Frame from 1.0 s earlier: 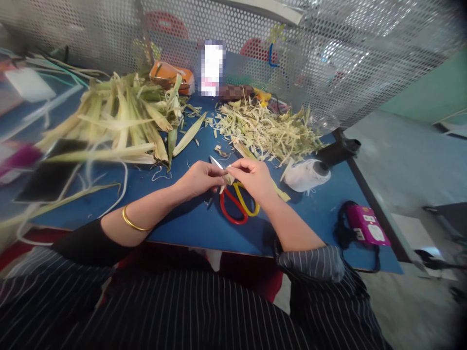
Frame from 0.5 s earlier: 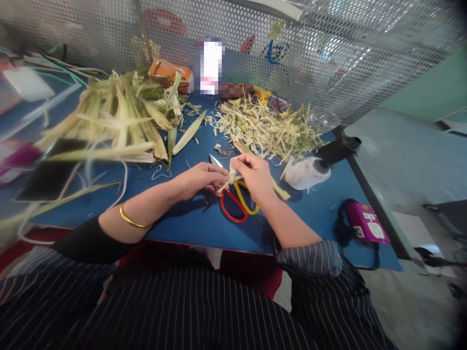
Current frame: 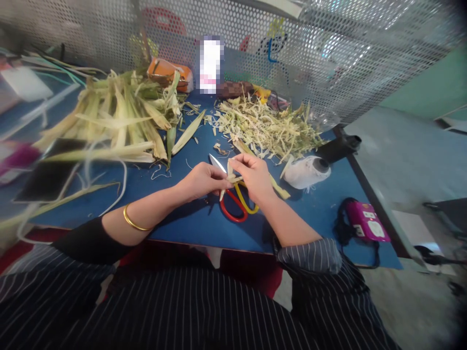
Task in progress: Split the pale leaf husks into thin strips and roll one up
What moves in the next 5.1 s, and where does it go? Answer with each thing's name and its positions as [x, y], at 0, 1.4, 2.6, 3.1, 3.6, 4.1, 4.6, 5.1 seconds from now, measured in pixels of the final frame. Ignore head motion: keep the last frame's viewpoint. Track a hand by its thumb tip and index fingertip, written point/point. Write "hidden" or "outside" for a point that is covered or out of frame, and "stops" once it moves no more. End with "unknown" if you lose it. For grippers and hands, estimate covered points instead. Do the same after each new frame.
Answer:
crossed bunch of thin husk strips: [229, 181] [218, 156] [217, 156] [218, 159] [223, 171] [226, 176] [228, 182] [229, 182]
left hand: [233, 186]/[227, 192] [222, 159]/[222, 162] [223, 156]/[220, 164] [225, 160]/[218, 168] [228, 163]/[224, 177] [231, 179]/[225, 184] [233, 183]/[226, 191] [235, 178]/[233, 189]
right hand: [228, 161]/[230, 168] [224, 173]/[213, 169] [226, 165]/[226, 169] [230, 160]/[231, 169] [229, 159]/[230, 167] [230, 162]/[229, 164] [224, 164]/[231, 174] [227, 162]/[233, 170]

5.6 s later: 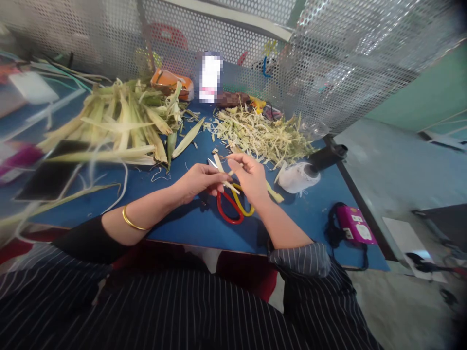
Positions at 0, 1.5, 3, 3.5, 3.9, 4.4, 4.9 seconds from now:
crossed bunch of thin husk strips: [224, 177] [215, 158] [224, 175] [223, 182] [224, 177] [217, 163] [215, 163]
left hand: [230, 178]/[227, 186] [221, 164]/[222, 165] [229, 177]/[224, 183] [229, 185]/[225, 193] [229, 178]/[225, 187] [220, 160]/[219, 168] [221, 162]/[218, 168]
right hand: [228, 162]/[228, 165] [217, 177]/[220, 187] [227, 164]/[229, 173] [221, 171]/[225, 176] [231, 160]/[228, 165] [221, 171]/[218, 176] [222, 170]/[220, 177]

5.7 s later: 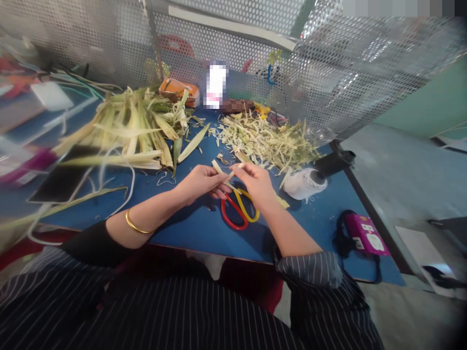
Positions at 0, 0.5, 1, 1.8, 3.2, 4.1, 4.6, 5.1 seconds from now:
crossed bunch of thin husk strips: [224, 178] [222, 171] [223, 167] [220, 165] [229, 187] [227, 180] [222, 164] [222, 161]
left hand: [233, 176]/[229, 185] [226, 163]/[229, 175] [228, 171]/[229, 174] [224, 163]/[226, 171] [236, 188]/[225, 200] [232, 177]/[226, 187] [226, 168]/[224, 163] [219, 156]/[225, 160]
right hand: [235, 168]/[234, 173] [252, 160]/[247, 158] [219, 187]/[217, 187] [231, 178]/[227, 168] [229, 174]/[228, 175] [242, 163]/[239, 165] [219, 181]/[222, 187] [227, 176]/[229, 186]

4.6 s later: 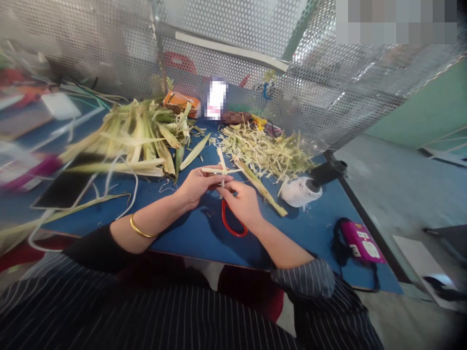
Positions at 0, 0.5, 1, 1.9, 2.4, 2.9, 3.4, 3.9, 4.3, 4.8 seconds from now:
crossed bunch of thin husk strips: [223, 172] [223, 170] [217, 169] [222, 176] [221, 177] [212, 165] [213, 184] [205, 182] [184, 174] [184, 174]
curly pale husk strip: hidden hidden hidden hidden hidden hidden hidden hidden [312, 145] [239, 165]
left hand: [227, 176]/[225, 171] [221, 165]/[226, 169] [220, 166]/[220, 166] [226, 172]/[225, 179] [227, 175]/[227, 179] [213, 170]/[217, 166] [214, 186]/[214, 181] [209, 185]/[204, 177] [206, 176]/[203, 174] [240, 162]/[237, 162]
right hand: [220, 188]/[222, 195] [228, 184]/[229, 194] [227, 188]/[236, 203] [235, 176]/[240, 167] [239, 174]/[237, 173] [220, 196]/[218, 197] [278, 181]/[278, 182] [289, 173]/[289, 171] [315, 152]/[315, 148] [243, 164]/[242, 168]

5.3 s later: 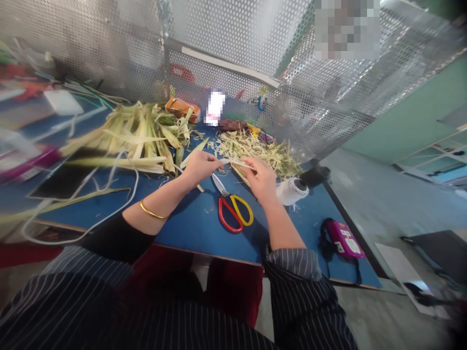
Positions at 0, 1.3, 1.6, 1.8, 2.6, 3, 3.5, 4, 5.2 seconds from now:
red and yellow scissors: [230, 202] [230, 202] [230, 202] [230, 202] [230, 202] [230, 202] [230, 202] [228, 194] [249, 179]
curly pale husk strip: [233, 163] [234, 168] [236, 165] [238, 168] [237, 167] [239, 169] [233, 162] [222, 154] [219, 155]
right hand: [244, 166]/[241, 161] [245, 163]/[241, 167] [242, 165]/[241, 168] [242, 167]/[241, 171] [241, 165]/[241, 171] [239, 168]/[238, 170] [228, 176]/[232, 178] [234, 204]/[233, 196] [234, 174]/[236, 177]

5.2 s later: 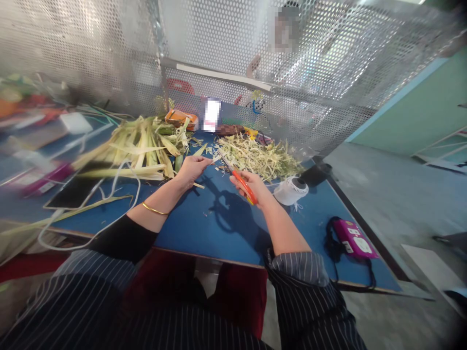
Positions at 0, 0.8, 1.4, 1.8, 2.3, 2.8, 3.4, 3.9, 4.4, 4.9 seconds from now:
red and yellow scissors: [239, 180] [230, 195] stops
curly pale husk strip: [215, 159] [229, 175] [212, 152] [231, 166] [220, 167] [229, 174] [229, 168] [232, 171] [230, 167] [233, 166]
left hand: [214, 160]/[213, 165] [227, 176]/[222, 182] [209, 161]/[209, 160] [231, 170]/[228, 173] [225, 171]/[223, 174] [227, 175]/[225, 177] [225, 175]/[224, 177] [226, 179]/[227, 180] [228, 173]/[225, 176] [229, 175]/[227, 177]
right hand: [230, 177]/[233, 180] [232, 176]/[234, 169] [249, 172]/[248, 176] [237, 172]/[239, 173] [228, 180]/[229, 185] [224, 182]/[227, 185] [229, 183]/[223, 182] [227, 185]/[226, 188] [229, 184]/[227, 187] [228, 181]/[227, 181]

